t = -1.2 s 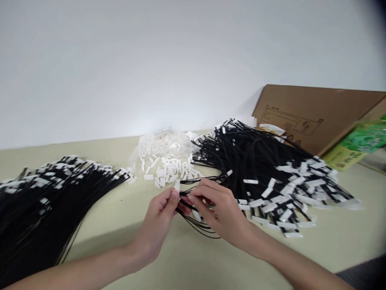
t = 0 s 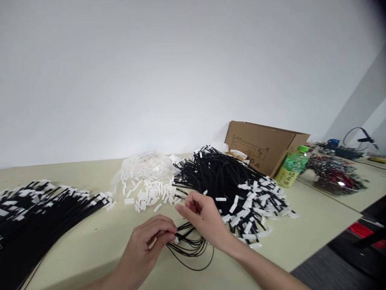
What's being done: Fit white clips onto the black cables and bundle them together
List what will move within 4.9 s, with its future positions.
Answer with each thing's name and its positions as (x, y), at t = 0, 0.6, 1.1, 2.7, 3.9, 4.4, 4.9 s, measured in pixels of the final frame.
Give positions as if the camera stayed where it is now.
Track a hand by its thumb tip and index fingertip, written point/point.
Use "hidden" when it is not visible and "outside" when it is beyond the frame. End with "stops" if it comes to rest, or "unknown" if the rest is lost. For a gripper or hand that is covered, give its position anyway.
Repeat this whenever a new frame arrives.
black cable bundle with white connectors: (192, 243) (198, 238) (192, 220) (241, 161) hidden hidden hidden
left hand: (173, 231)/(180, 237) (176, 262)/(195, 272) (168, 266)/(192, 282) (184, 150)/(174, 168) unknown
right hand: (178, 208)/(187, 215) (183, 204)/(180, 187) (193, 180)/(187, 173) (326, 135)/(307, 137) unknown

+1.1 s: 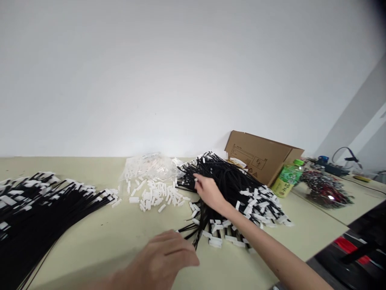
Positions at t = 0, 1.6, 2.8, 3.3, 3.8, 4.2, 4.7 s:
black cable bundle with white connectors: (201, 219) (251, 167) hidden hidden hidden hidden hidden
black cable bundle with loose ends: hidden hidden hidden hidden hidden (73, 217) outside
left hand: (187, 257)/(209, 272) (200, 153)/(189, 169) unknown
right hand: (199, 183)/(193, 176) (324, 151)/(308, 151) unknown

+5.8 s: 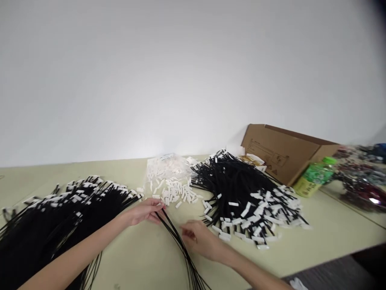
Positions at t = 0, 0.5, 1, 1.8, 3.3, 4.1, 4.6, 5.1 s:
black cable bundle with loose ends: (183, 248) (188, 254) (191, 256) (186, 255) (188, 255) (188, 247) stops
left hand: (165, 205)/(166, 209) (165, 202)/(171, 209) (177, 203)/(178, 211) (177, 204)/(176, 210) (178, 207)/(179, 208) (177, 201)/(176, 205) (175, 200)/(175, 203) (174, 199)/(174, 202)
right hand: (187, 237)/(182, 240) (182, 204)/(178, 206) (183, 206)/(178, 203) (184, 203)/(177, 201) (181, 214)/(177, 214) (213, 179)/(209, 180) (193, 198)/(189, 196) (190, 203)/(188, 204)

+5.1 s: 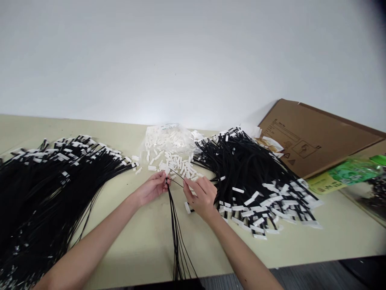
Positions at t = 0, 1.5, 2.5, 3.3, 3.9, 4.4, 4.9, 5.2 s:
right hand: (186, 183)/(184, 184) (183, 184)/(183, 183) (181, 182)/(176, 177) (174, 191)/(168, 190) (173, 190)/(168, 189) (198, 171)/(193, 176) (226, 162)/(224, 154) (190, 176)/(186, 177)

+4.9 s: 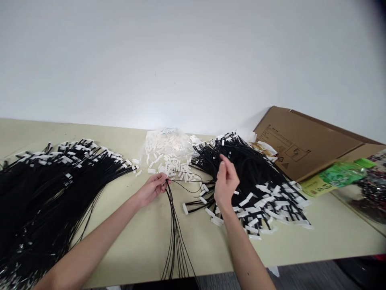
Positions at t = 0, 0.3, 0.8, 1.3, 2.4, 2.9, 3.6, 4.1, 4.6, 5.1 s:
left hand: (168, 176)/(168, 180) (168, 176)/(168, 180) (169, 178)/(167, 181) (169, 178)/(167, 181) (172, 183)/(171, 186) (173, 183)/(171, 187) (167, 177)/(167, 179) stops
right hand: (221, 164)/(219, 157) (188, 178)/(185, 178) (184, 179)/(183, 183) (185, 180)/(184, 186) (179, 186)/(177, 188) (179, 186)/(177, 190) (173, 186)/(168, 187) (177, 185)/(171, 184) (229, 161)/(226, 159) (185, 180)/(183, 183)

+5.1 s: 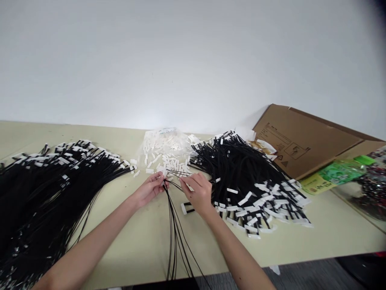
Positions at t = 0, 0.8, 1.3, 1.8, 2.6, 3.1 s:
left hand: (165, 177)/(164, 180) (165, 177)/(164, 180) (170, 183)/(168, 187) (170, 181)/(167, 186) stops
right hand: (182, 180)/(181, 182) (180, 183)/(178, 184) (176, 186)/(174, 188) (178, 183)/(174, 183) (170, 192)/(165, 193) (171, 191)/(165, 191)

